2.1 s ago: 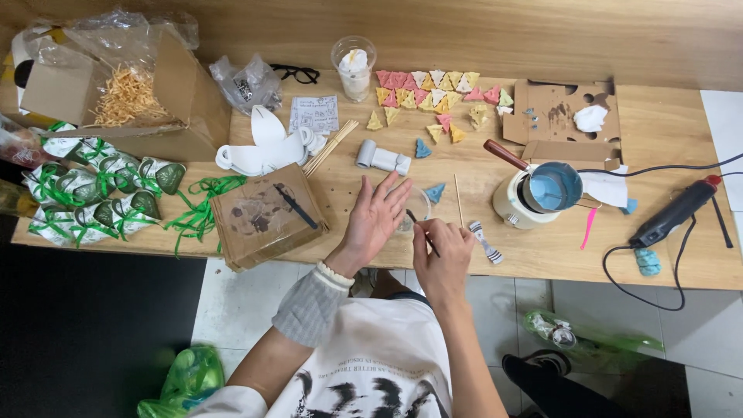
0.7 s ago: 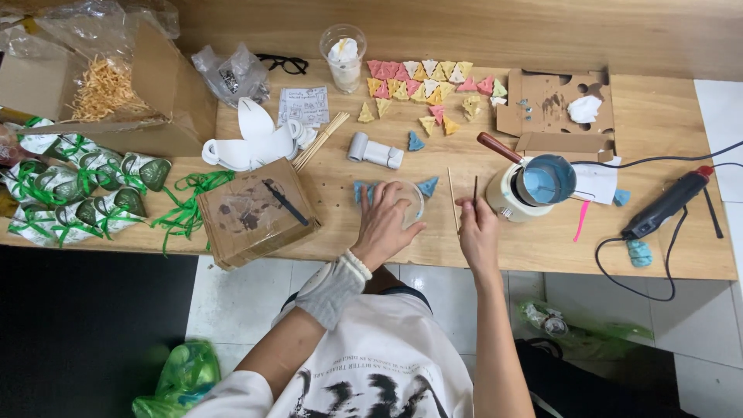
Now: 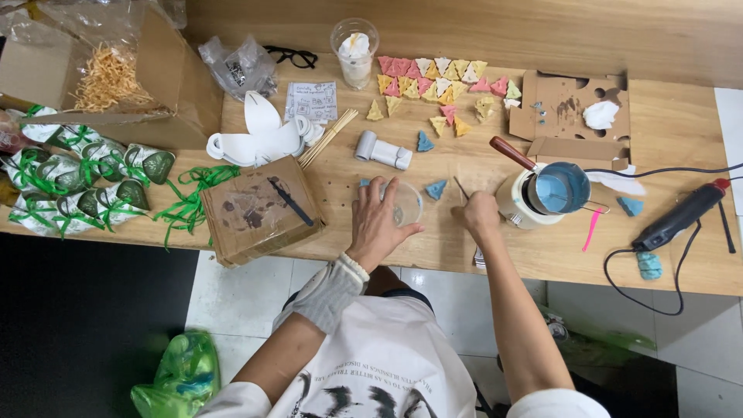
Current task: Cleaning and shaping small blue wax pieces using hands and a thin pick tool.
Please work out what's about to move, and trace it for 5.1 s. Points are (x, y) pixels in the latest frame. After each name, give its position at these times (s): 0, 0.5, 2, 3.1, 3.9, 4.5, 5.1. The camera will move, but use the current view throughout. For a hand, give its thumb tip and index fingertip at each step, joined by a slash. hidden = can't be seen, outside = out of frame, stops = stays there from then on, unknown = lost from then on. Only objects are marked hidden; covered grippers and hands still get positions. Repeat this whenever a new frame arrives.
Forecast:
thin black pick tool: (468, 197) (457, 216) (473, 208) (461, 198) (452, 192) (458, 174) (467, 184)
wooden skewer: (462, 197) (453, 214) (458, 198) (450, 189) (444, 193) (455, 181) (453, 191)
right hand: (463, 216)/(471, 214) (437, 208)/(440, 215) (456, 201)/(458, 199) (441, 193)/(446, 190) (432, 200)/(438, 200) (440, 189)/(446, 196) (440, 189)/(446, 198)

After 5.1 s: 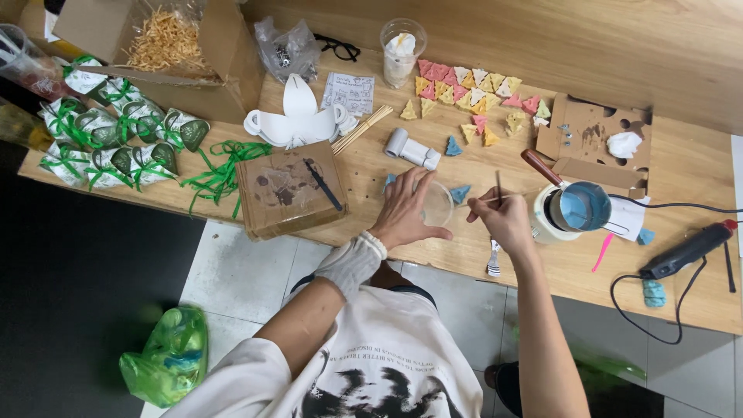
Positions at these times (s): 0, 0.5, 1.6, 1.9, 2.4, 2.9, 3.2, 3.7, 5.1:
clear plastic cup: (434, 204) (423, 206) (414, 201) (408, 200) (425, 204) (427, 204) (425, 206) (436, 204) (423, 217)
thin black pick tool: (499, 195) (511, 237) (409, 168) (400, 194) (443, 181) (445, 178) (442, 187) (485, 191) (428, 200)
wooden skewer: (488, 200) (504, 223) (412, 175) (403, 184) (446, 178) (449, 175) (445, 180) (471, 196) (432, 196)
left hand: (449, 238)/(430, 172) (364, 196)/(362, 187) (417, 231)/(411, 177) (417, 229)/(412, 176) (419, 235)/(423, 176) (418, 232)/(424, 176) (418, 235)/(423, 178) (433, 238)/(430, 163) (427, 246)/(417, 181)
right hand: (471, 197)/(476, 206) (488, 216)/(479, 215) (413, 173)/(409, 167) (409, 198)/(401, 191) (438, 183)/(435, 183) (434, 184)/(430, 182) (435, 184)/(432, 182) (472, 195)/(466, 199) (434, 214)/(432, 211)

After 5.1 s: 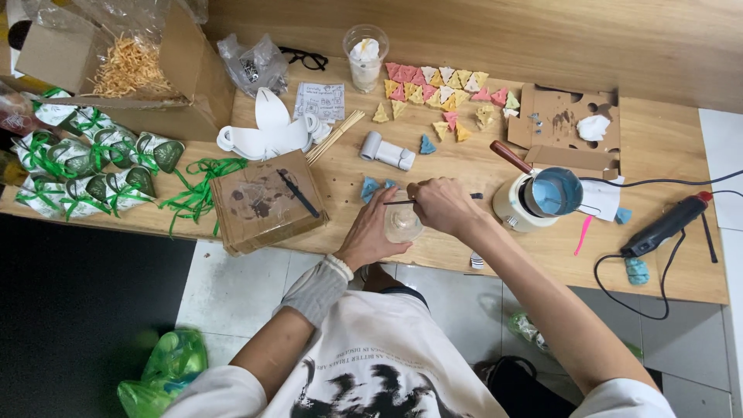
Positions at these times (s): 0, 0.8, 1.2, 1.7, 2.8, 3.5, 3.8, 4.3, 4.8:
clear plastic cup: (402, 219) (397, 197) (397, 198) (405, 211) (400, 206) (377, 225) (389, 237) (391, 236) (400, 225)
thin black pick tool: (405, 202) (467, 252) (470, 236) (437, 204) (423, 221) (473, 252) (479, 258) (453, 262) (490, 280)
wooden skewer: (409, 197) (433, 213) (437, 224) (415, 203) (409, 227) (434, 230) (439, 232) (462, 232) (479, 232)
left hand: (410, 247)/(394, 185) (397, 222)/(382, 167) (396, 225)/(383, 169) (402, 241)/(396, 180) (394, 236)/(390, 173) (382, 253)/(358, 197) (393, 267)/(376, 209) (392, 263)/(379, 205) (407, 254)/(384, 192)
right hand: (412, 215)/(411, 212) (458, 241)/(451, 227) (451, 230)/(454, 231) (432, 207)/(431, 205) (421, 220)/(431, 219) (447, 235)/(458, 260) (459, 239)/(468, 268) (442, 252)/(451, 278) (489, 255)/(480, 258)

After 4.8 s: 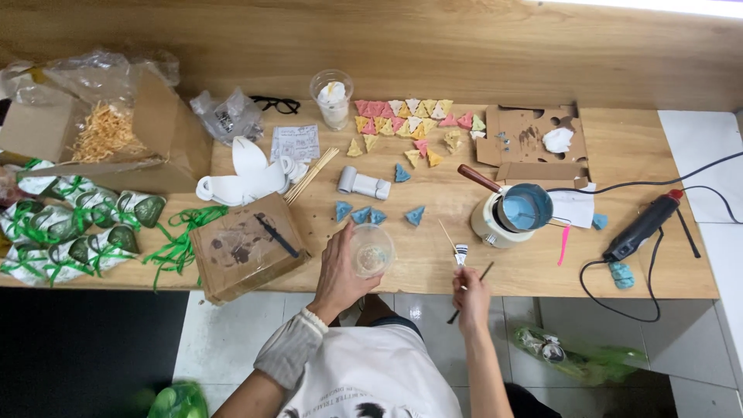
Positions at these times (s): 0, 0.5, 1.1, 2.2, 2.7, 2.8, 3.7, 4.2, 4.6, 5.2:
clear plastic cup: (370, 250) (429, 159) (437, 172) stops
thin black pick tool: (470, 293) (450, 252) (432, 239) (439, 248) stops
wooden skewer: (453, 246) (452, 213) (441, 204) (442, 227) stops
blue wax triangle: (377, 216) (377, 216) (377, 216) (363, 233) (366, 235) (365, 235) (369, 246) (368, 250) (374, 251) (367, 240)
clear triangular mold: (377, 216) (377, 216) (377, 216) (363, 233) (366, 235) (365, 235) (369, 246) (368, 250) (374, 251) (367, 240)
left hand: (380, 277)/(350, 219) (433, 183)/(415, 130) (335, 205)/(337, 209) (344, 264)/(332, 233) (351, 271)/(338, 243) (349, 272)/(336, 244) (350, 269)/(348, 242) (350, 271)/(349, 241) (356, 279)/(350, 240) (359, 271)/(351, 246)
right hand: (465, 267)/(457, 272) (439, 236)/(465, 225) (423, 236)/(444, 214) (373, 257)/(369, 232) (373, 259)/(373, 237) (371, 261)/(372, 238) (369, 265)/(369, 237) (373, 263)/(371, 239) (378, 269)/(377, 242) (382, 269)/(383, 233)

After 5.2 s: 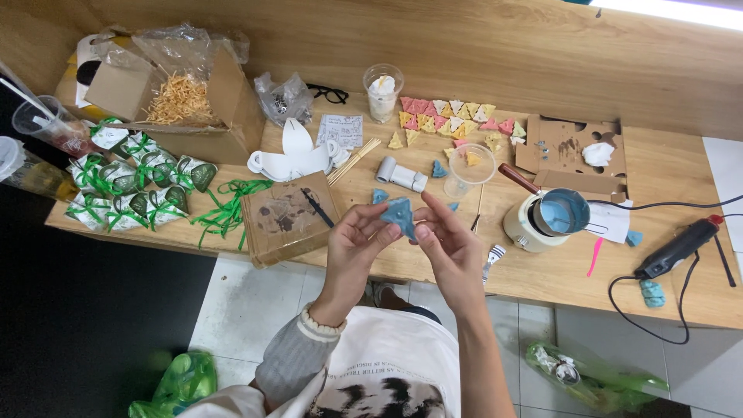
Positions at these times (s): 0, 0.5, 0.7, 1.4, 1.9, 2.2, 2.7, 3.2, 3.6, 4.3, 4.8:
blue wax triangle: (399, 216) (406, 227) (405, 226) (402, 235) (387, 220) (390, 221) (393, 223) (379, 226) (385, 233) (398, 229) (439, 239)
clear triangular mold: (399, 216) (406, 227) (405, 226) (402, 234) (385, 220) (388, 221) (392, 223) (375, 225) (363, 220) (379, 223) (419, 231)
left hand: (396, 230)/(390, 207) (390, 222)/(394, 219) (391, 221)/(395, 219) (395, 230)/(401, 217) (379, 217)/(380, 212) (383, 219)/(385, 207) (388, 220)/(394, 202) (372, 210)/(389, 207) (351, 203)/(371, 200) (379, 226)/(395, 215) (412, 225)/(430, 225)
right hand: (418, 230)/(422, 198) (412, 228)/(418, 205) (414, 225)/(420, 202) (410, 228)/(406, 207) (392, 235)/(398, 226) (397, 229)/(400, 226) (403, 229)/(405, 228) (383, 241)/(387, 242) (393, 238)/(398, 242) (396, 248)/(417, 196) (424, 256)/(465, 199)

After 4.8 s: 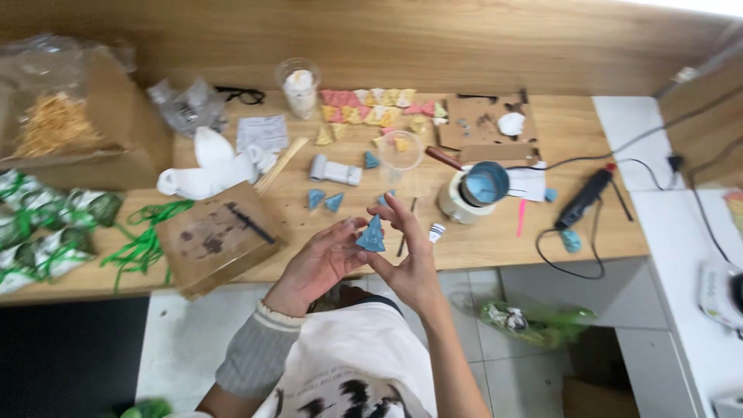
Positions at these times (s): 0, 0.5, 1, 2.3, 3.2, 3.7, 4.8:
blue wax triangle: (371, 236) (454, 223) (413, 247) (372, 243) stops
clear triangular mold: (353, 230) (383, 217) (346, 226) hidden hidden hidden hidden
blue wax triangle in clear mold: (334, 202) (334, 202) (334, 202) (334, 202) (334, 237) (337, 241) (336, 249)
left hand: (344, 226)/(363, 222) (375, 199)/(394, 206) (348, 214)/(352, 213) (268, 233)/(273, 227) (319, 247)/(320, 227) (324, 253)/(325, 234) (325, 246)/(324, 223)
right hand: (360, 256)/(388, 193) (452, 231)/(490, 189) (409, 245)/(428, 220) (320, 231)/(330, 196) (338, 244)/(331, 225) (342, 242)/(336, 231) (339, 248)/(331, 230)

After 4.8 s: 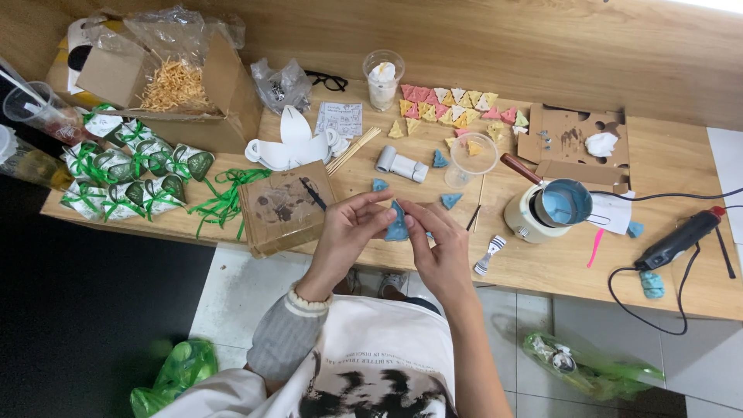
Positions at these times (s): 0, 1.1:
blue wax triangle in clear mold: (397, 224) (375, 207)
left hand: (392, 215)/(394, 195) (357, 192)/(372, 189)

